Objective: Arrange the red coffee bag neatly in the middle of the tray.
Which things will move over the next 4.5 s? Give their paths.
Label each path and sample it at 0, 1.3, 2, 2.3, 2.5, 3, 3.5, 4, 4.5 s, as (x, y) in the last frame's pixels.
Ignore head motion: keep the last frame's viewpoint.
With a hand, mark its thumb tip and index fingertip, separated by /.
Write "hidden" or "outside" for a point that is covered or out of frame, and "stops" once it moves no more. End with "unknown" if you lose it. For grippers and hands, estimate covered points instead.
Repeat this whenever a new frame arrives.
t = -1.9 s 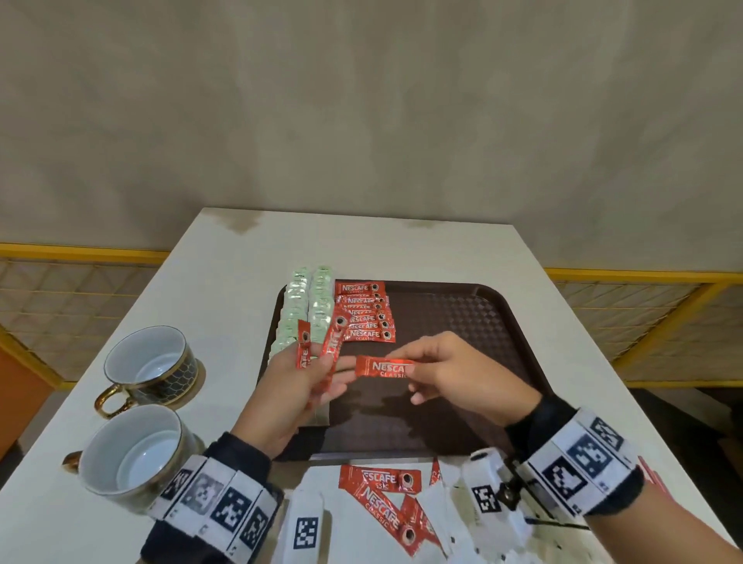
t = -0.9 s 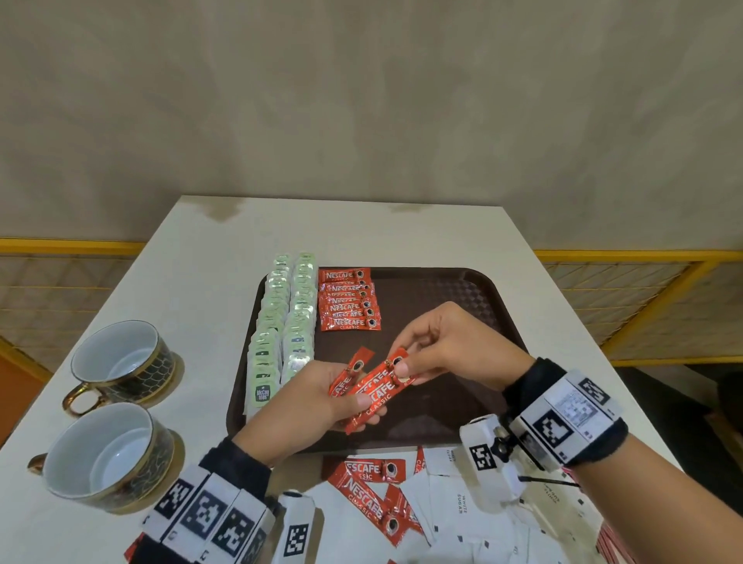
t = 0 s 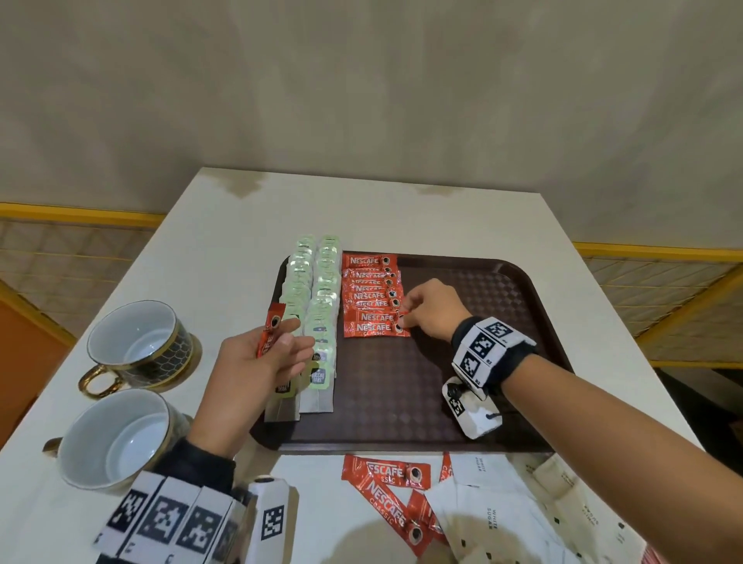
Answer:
red Nescafe sachet: (271, 331) (308, 333) (293, 334) (291, 353) (307, 351) (370, 337) (376, 400) (393, 338) (370, 334)
left hand: (288, 333)/(300, 320) (329, 329)/(348, 322) (315, 329)/(333, 328) (294, 312)/(317, 321) (312, 325)/(333, 314) (334, 361)/(332, 339) (351, 382)/(348, 365) (316, 392)/(311, 369) (277, 413)/(277, 398)
right hand: (398, 325)/(402, 318) (378, 328)/(362, 314) (378, 331)/(359, 323) (373, 334)/(356, 324) (357, 301)/(352, 301) (388, 334)/(385, 325) (409, 407)/(394, 409) (405, 339)/(396, 334) (382, 325)/(381, 322)

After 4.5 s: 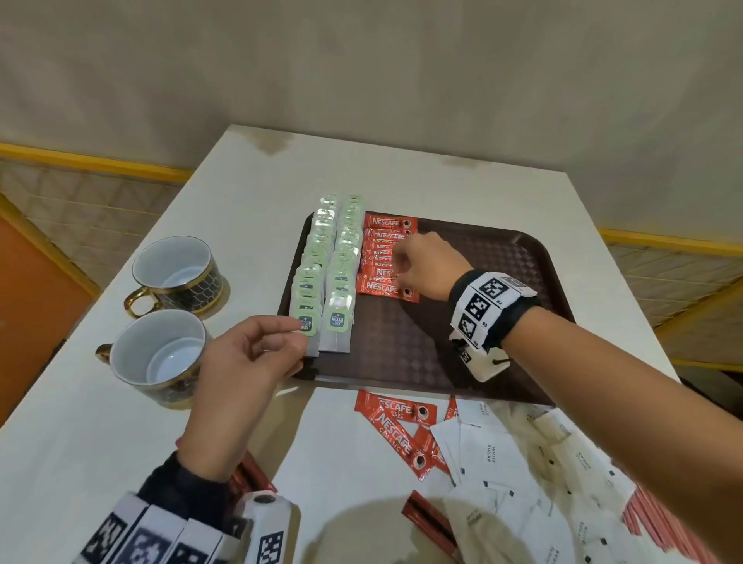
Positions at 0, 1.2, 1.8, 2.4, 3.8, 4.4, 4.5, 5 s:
bunch of red Nescafe sachets: (397, 428) (390, 420) (248, 417) (7, 457) (338, 432) (330, 406) (330, 413) (347, 402)
pair of red Nescafe sachets: (246, 474) (246, 474) (246, 474) (183, 479) (346, 418) hidden hidden hidden
red Nescafe sachet: (432, 524) (432, 524) (432, 524) (432, 524) hidden (421, 414) (412, 422) (399, 443)
left hand: (304, 338)/(304, 325) (358, 432)/(359, 424) (293, 468)/(307, 459) (51, 450)/(44, 488) (380, 436)/(379, 433) (377, 400)/(368, 403) (374, 395)/(364, 413) (384, 407)/(380, 402)
right hand: (400, 280)/(400, 277) (423, 444)/(434, 448) (282, 437)/(266, 441) (209, 494)/(212, 477) (363, 461)/(367, 460) (444, 418)/(444, 429) (436, 421)/(432, 432) (413, 434)/(409, 434)

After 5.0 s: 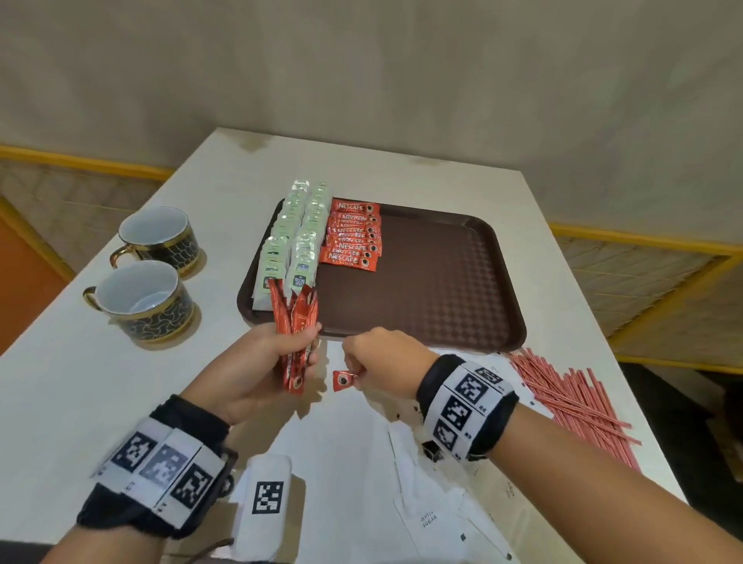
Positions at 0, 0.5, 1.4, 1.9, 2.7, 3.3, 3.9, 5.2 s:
bunch of red Nescafe sachets: (295, 330) (285, 314) (286, 319) (297, 331) (290, 262) (262, 259) stops
red Nescafe sachet: (347, 379) (369, 321) (323, 334) (320, 342) (354, 290) (349, 273) (346, 277) (343, 270)
left hand: (324, 330)/(324, 331) (315, 303)/(320, 322) (318, 309)/(323, 300) (325, 344)/(326, 319) (312, 291)/(315, 284) (292, 275)/(294, 266) (289, 281)/(293, 272) (290, 269)/(290, 278)
right hand: (358, 370)/(355, 369) (351, 313)/(360, 307) (316, 330)/(329, 320) (319, 305)/(326, 304) (381, 278)/(378, 278) (368, 269)/(375, 270) (347, 279)/(350, 265) (353, 262)/(343, 262)

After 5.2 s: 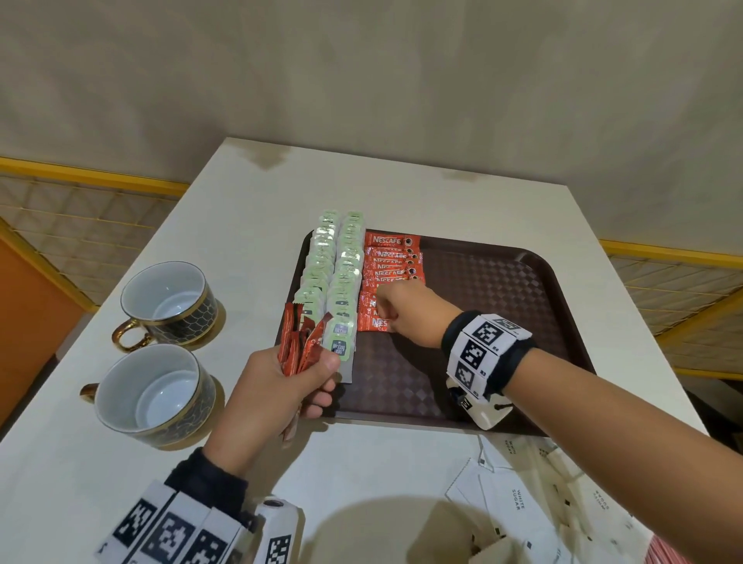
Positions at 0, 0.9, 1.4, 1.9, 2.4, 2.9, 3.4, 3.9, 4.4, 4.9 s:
bunch of red Nescafe sachets: (298, 347) (378, 367) (338, 356) (361, 365) (349, 363) (347, 359) (303, 352) (282, 356) (286, 360) (287, 362)
pair of red Nescafe sachets: hidden (398, 400) (390, 364) (386, 416) (382, 384) (381, 364) (399, 330) (392, 338) (389, 342) (381, 345)
left hand: (337, 353)/(334, 359) (415, 392)/(420, 372) (370, 359)/(377, 346) (396, 371)/(405, 370) (385, 359)/(389, 340) (380, 346)/(389, 330) (341, 337)/(348, 319) (315, 342)/(323, 325) (319, 348)/(327, 329) (316, 345)/(328, 334)
right hand: (397, 318)/(387, 320) (432, 332)/(447, 363) (422, 374)/(419, 366) (416, 369)/(402, 369) (410, 353)/(424, 362) (387, 392)/(389, 403) (422, 344)/(425, 346) (412, 343)/(409, 326) (396, 336)/(399, 320) (388, 352)/(390, 340)

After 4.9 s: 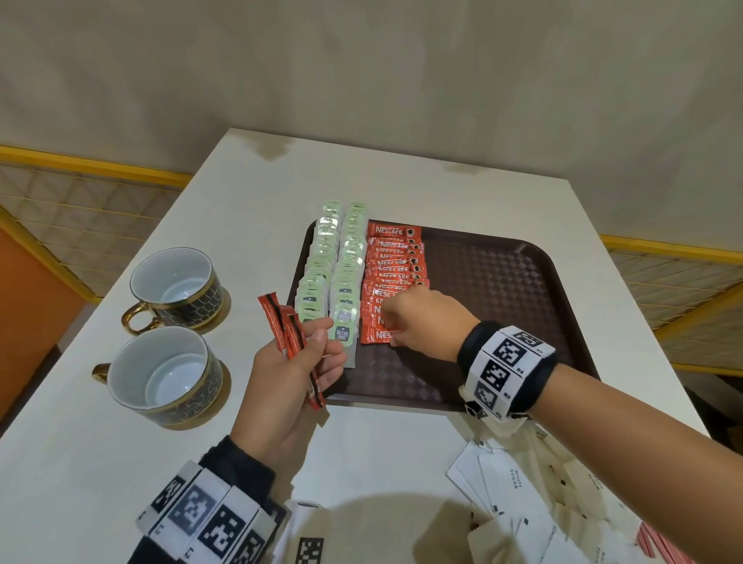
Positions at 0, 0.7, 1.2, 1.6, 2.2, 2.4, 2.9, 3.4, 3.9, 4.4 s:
bunch of red Nescafe sachets: (293, 344) (346, 320) (327, 313) (302, 314) (324, 332) (320, 331) (329, 337) (346, 339) (365, 355) (367, 361)
pair of red Nescafe sachets: (383, 331) (390, 337) (394, 337) (400, 333) (391, 334) (391, 332) (391, 328) (404, 339) stops
pair of red Nescafe sachets: hidden hidden hidden hidden hidden hidden hidden (398, 334) (378, 379) (417, 366)
left hand: (322, 328)/(332, 319) (384, 330)/(369, 330) (367, 316)/(365, 320) (340, 314)/(344, 323) (354, 332)/(359, 320) (351, 332)/(355, 319) (353, 323)/(357, 309) (375, 334)/(391, 335) (392, 334)/(417, 340) (388, 343)/(413, 347)
right hand: (390, 339)/(392, 327) (391, 348)/(393, 339) (411, 343)/(401, 338) (423, 337)/(418, 339) (407, 335)/(408, 328) (406, 328)/(408, 323) (396, 324)/(395, 309) (416, 311)/(419, 301) (392, 418)/(370, 405) (422, 401)/(412, 391)

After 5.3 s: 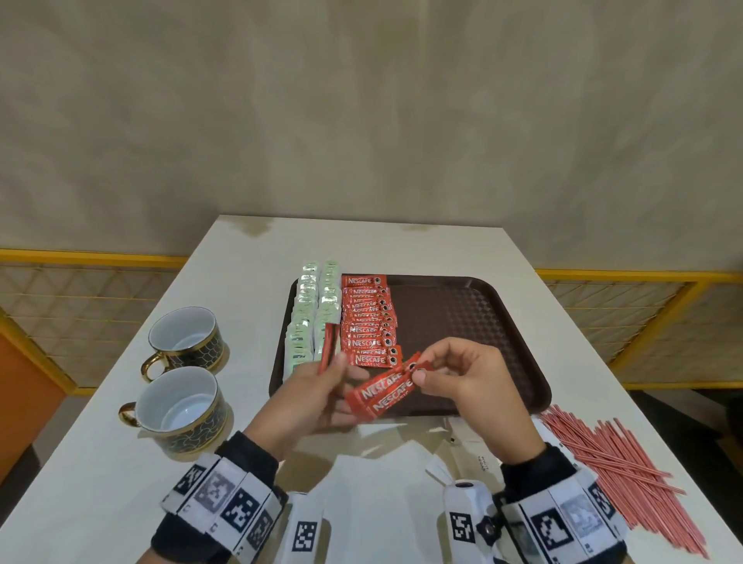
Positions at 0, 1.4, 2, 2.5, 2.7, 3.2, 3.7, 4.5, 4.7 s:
bunch of red Nescafe sachets: (329, 351) (375, 349) (378, 359) (379, 365) stops
pair of red Nescafe sachets: (387, 390) (381, 371) (383, 379) (381, 385) (378, 382) (373, 382) (385, 387) stops
pile of white sugar packets: (511, 477) (511, 477) (511, 477) (511, 477) (511, 477) (511, 477) (511, 477) (502, 515) (511, 522)
left hand: (349, 351)/(368, 378) (363, 335)/(364, 334) (371, 357)/(370, 347) (376, 367)/(380, 360) (374, 370)/(375, 359) (356, 341)/(365, 338) (369, 384)/(366, 374) outside/(499, 487) (480, 514)/(468, 435)
right hand: (414, 378)/(419, 371) (394, 366)/(398, 364) (395, 378)/(406, 365) (400, 387)/(406, 374) (400, 388)/(406, 375) (402, 382)/(403, 367) (430, 353)/(434, 355) outside/(477, 478) outside/(505, 468)

